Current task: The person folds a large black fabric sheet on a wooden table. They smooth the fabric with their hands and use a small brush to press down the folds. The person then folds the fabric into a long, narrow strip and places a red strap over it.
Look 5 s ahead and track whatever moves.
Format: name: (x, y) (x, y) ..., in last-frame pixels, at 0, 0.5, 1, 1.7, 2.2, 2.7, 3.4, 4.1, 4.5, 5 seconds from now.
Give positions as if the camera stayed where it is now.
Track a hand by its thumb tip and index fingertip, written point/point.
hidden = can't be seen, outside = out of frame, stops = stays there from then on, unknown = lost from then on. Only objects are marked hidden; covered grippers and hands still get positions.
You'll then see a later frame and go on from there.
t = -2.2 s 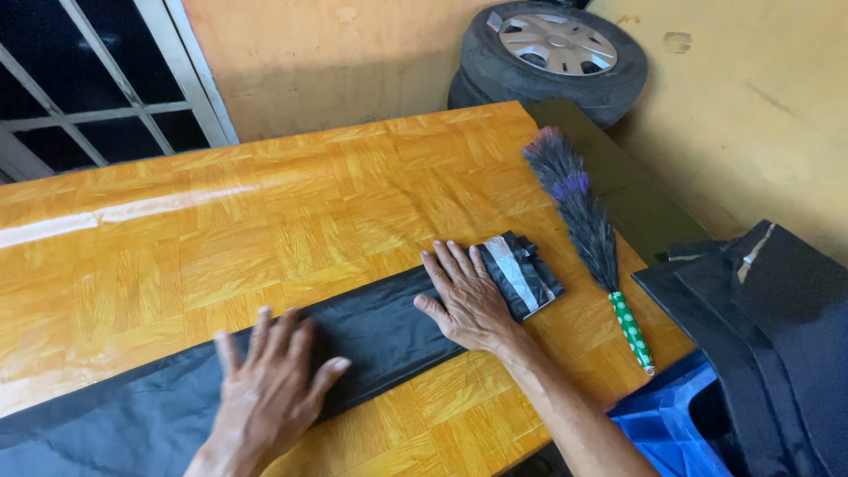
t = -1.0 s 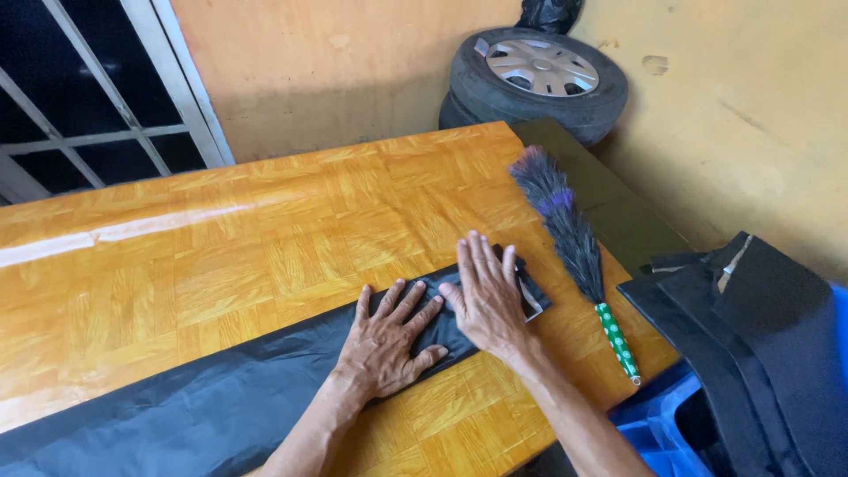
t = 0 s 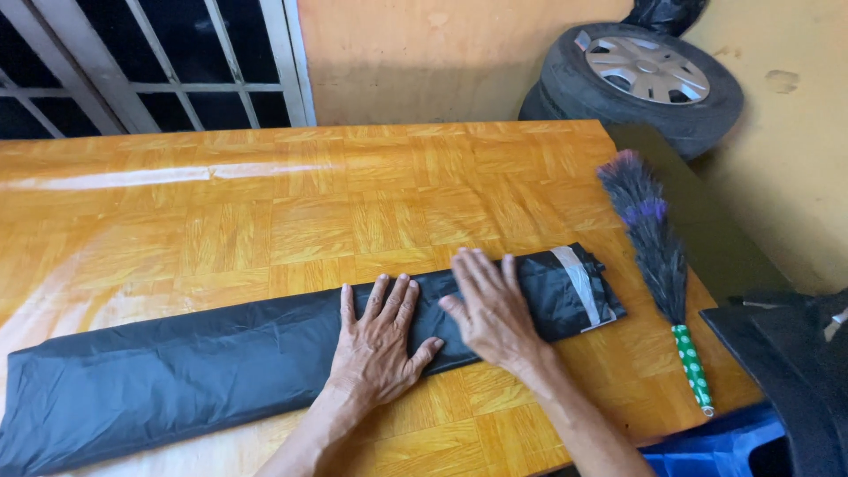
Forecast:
black folded fabric with silver stripe: (305, 355) (314, 350) (325, 346) (328, 342) (312, 356) (346, 344) (327, 348) (342, 347) (329, 351) (354, 350)
left hand: (440, 340)/(414, 282) (441, 342)/(413, 282) (448, 351)/(413, 282) (448, 353)/(415, 282) (440, 353)/(416, 284) (351, 354)/(320, 298) (345, 362)/(306, 301) (293, 378)/(239, 312) (280, 371)/(242, 315) (238, 370)/(209, 320)
right hand: (441, 301)/(453, 259) (467, 301)/(491, 256) (521, 280)/(549, 242) (489, 340)/(492, 271) (418, 285)/(416, 249) (394, 302)/(404, 263) (330, 340)/(348, 282) (360, 336)/(383, 277) (316, 348)/(325, 292) (242, 376)/(239, 321)

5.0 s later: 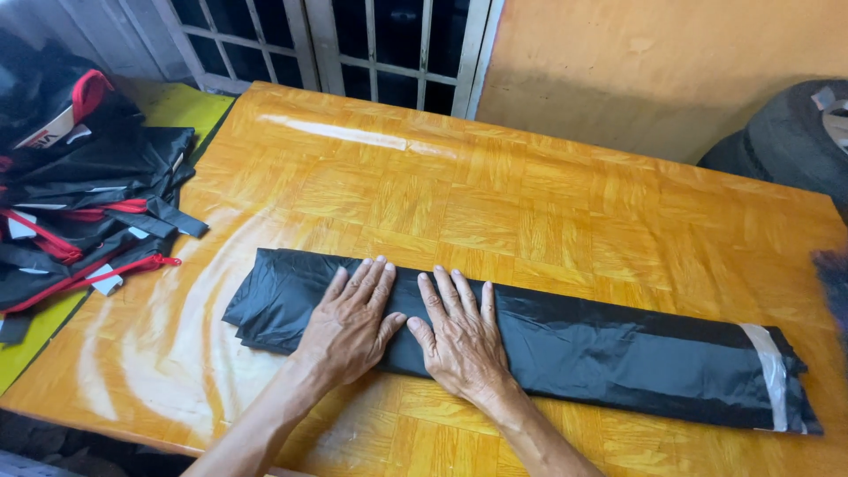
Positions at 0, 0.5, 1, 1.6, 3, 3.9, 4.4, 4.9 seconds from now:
black folded fabric with silver stripe: (510, 342) (506, 337) (502, 339) (497, 335) (473, 329) (535, 330) (524, 325) (494, 327)
left hand: (406, 317)/(394, 267) (385, 308)/(381, 265) (359, 305)/(340, 252) (362, 309)/(314, 242) (507, 354)/(520, 295) (703, 393)/(720, 337) (697, 393)/(702, 330) (691, 386)/(688, 327)
right hand: (411, 324)/(421, 277) (379, 301)/(391, 265) (350, 320)/(367, 266) (350, 322)/(371, 264) (631, 340)/(649, 301) (689, 350)/(720, 312) outside (790, 400)/(828, 402)

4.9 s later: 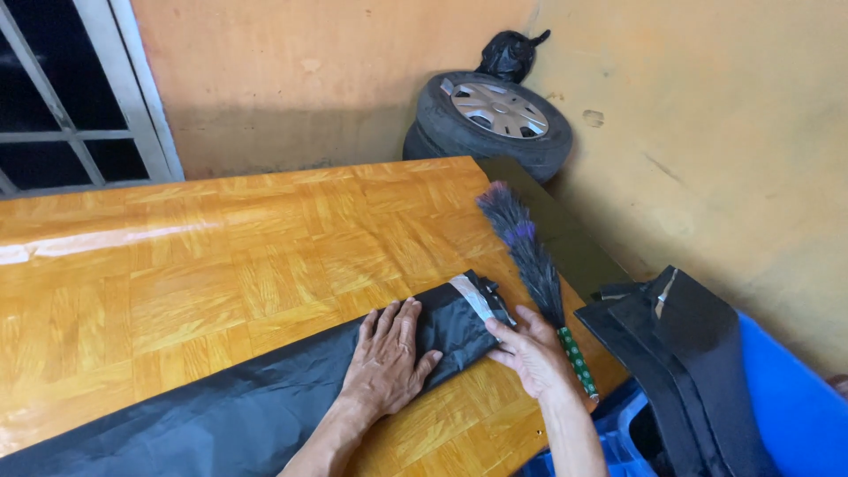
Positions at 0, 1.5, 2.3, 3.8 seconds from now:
black folded fabric with silver stripe: (252, 411) (141, 466) (135, 472) outside
left hand: (437, 351)/(417, 304) (373, 327)/(369, 284) (363, 348)/(369, 331) (345, 391)/(338, 350)
right hand: (491, 323)/(514, 305) (378, 324)/(372, 297) (366, 350)/(360, 312) (348, 354)/(347, 312)

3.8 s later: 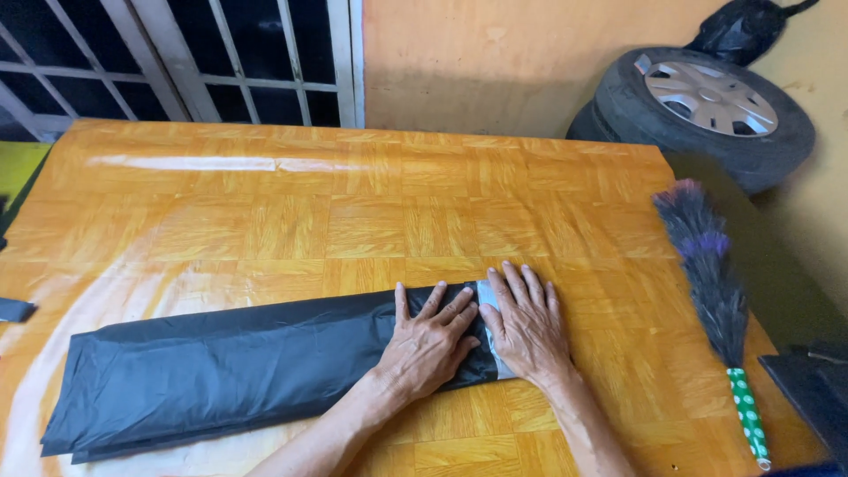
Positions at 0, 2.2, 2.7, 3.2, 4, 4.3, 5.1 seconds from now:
black folded fabric with silver stripe: (298, 360) hidden hidden hidden (318, 328) (321, 327) (330, 325)
black pouch with red zipper: hidden outside (45, 234) (223, 197) (487, 235) stops
right hand: (484, 310)/(491, 272) (28, 335)/(26, 325) (169, 222)/(191, 228) (237, 231)/(222, 211) (520, 263)/(508, 235) (552, 273)/(546, 260) (509, 345)/(539, 305)

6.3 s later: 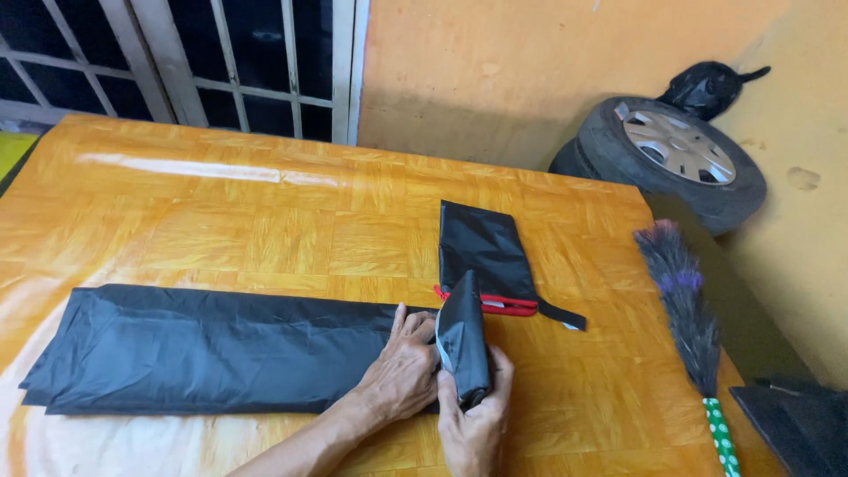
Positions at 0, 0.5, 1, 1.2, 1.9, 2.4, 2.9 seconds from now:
black folded fabric with silver stripe: (272, 351) (266, 348) (252, 352) (248, 355) (259, 356) (266, 353) (275, 348)
black pouch with red zipper: (485, 257) (485, 257) (485, 257) (485, 257) (463, 251) (405, 245) (436, 214)
left hand: (444, 364)/(445, 357) (444, 341)/(443, 342) (387, 296)/(402, 301) (410, 293)/(370, 299) (379, 329)/(376, 322) (383, 375)/(380, 321) (384, 374)/(384, 318)
right hand: (449, 374)/(485, 346) (470, 376)/(494, 356) (442, 410)/(438, 338) (445, 412)/(421, 343) (505, 307)/(489, 288) (463, 298)/(443, 275) (471, 269)/(464, 252)

